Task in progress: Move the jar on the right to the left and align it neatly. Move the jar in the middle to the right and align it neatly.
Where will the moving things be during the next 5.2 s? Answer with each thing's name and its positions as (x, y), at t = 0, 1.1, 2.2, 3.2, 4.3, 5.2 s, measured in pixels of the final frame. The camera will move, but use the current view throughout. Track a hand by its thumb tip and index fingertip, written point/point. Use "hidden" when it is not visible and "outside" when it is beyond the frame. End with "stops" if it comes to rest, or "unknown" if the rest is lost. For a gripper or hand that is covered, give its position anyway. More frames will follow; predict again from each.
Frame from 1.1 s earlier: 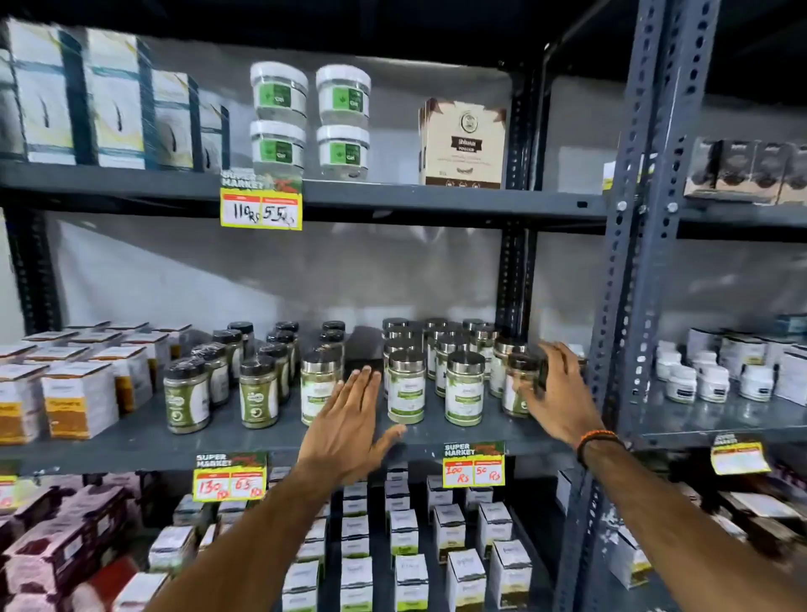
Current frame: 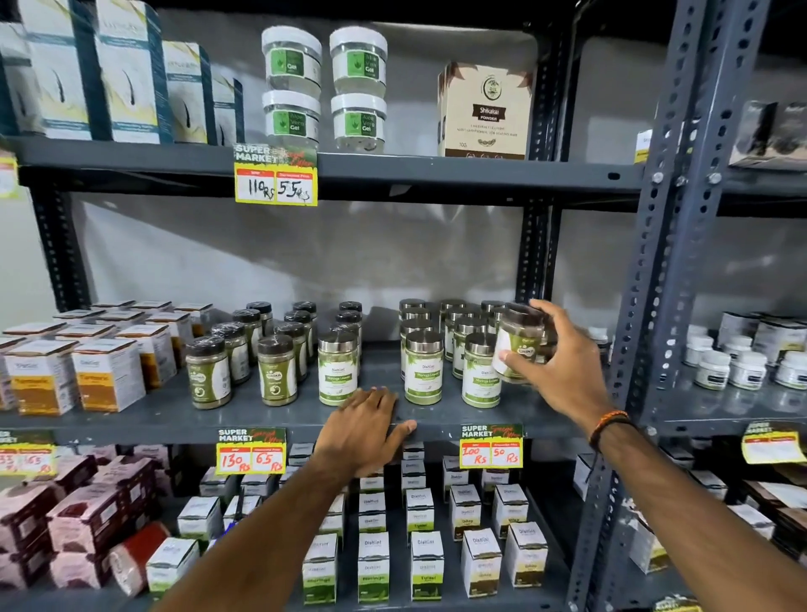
dark-lidded jar with olive green label: (521, 343) (285, 381) stops
silver-lidded jar with white and green label: (337, 367) (337, 367) (334, 363) (490, 320) (543, 371) (545, 367)
left hand: (414, 418)/(393, 390) (188, 412)/(168, 387) (194, 418)/(182, 394) (368, 365)/(343, 315) (411, 413)/(388, 389) (410, 414)/(386, 388)
right hand: (502, 358)/(530, 302) (273, 396)/(298, 341) (322, 389)/(347, 333) (478, 346)/(508, 281) (519, 408)/(559, 380) (527, 400)/(549, 385)

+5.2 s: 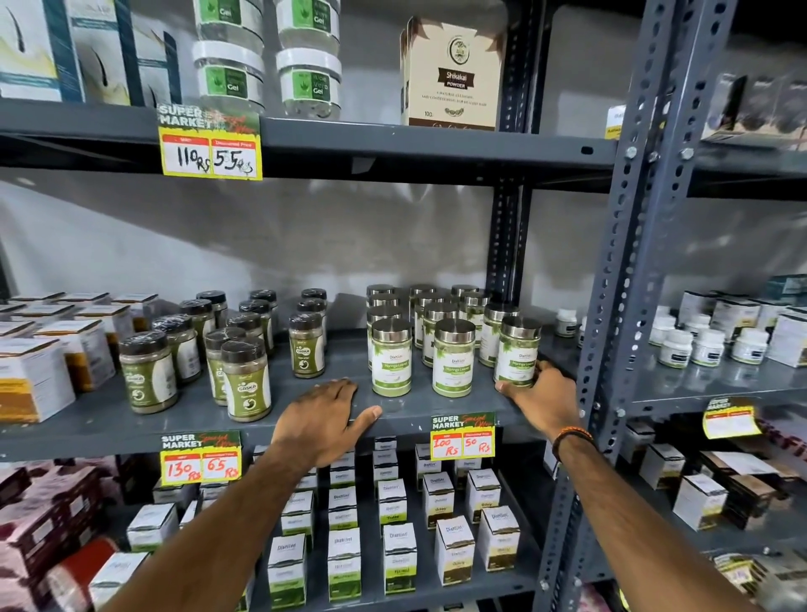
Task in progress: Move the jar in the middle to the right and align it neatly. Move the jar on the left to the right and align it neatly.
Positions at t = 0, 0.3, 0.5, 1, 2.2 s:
dark-lidded jar with olive green label: (247, 379) (247, 379) (247, 379) (247, 379) (294, 361)
left hand: (377, 408)/(352, 381) (379, 409)/(350, 366) (357, 366)/(329, 314) (137, 370)/(112, 322) (140, 414)/(124, 395)
right hand: (498, 388)/(520, 370) (489, 377)/(527, 347) (423, 362)/(454, 327) (234, 404)/(286, 353) (274, 397)/(304, 387)

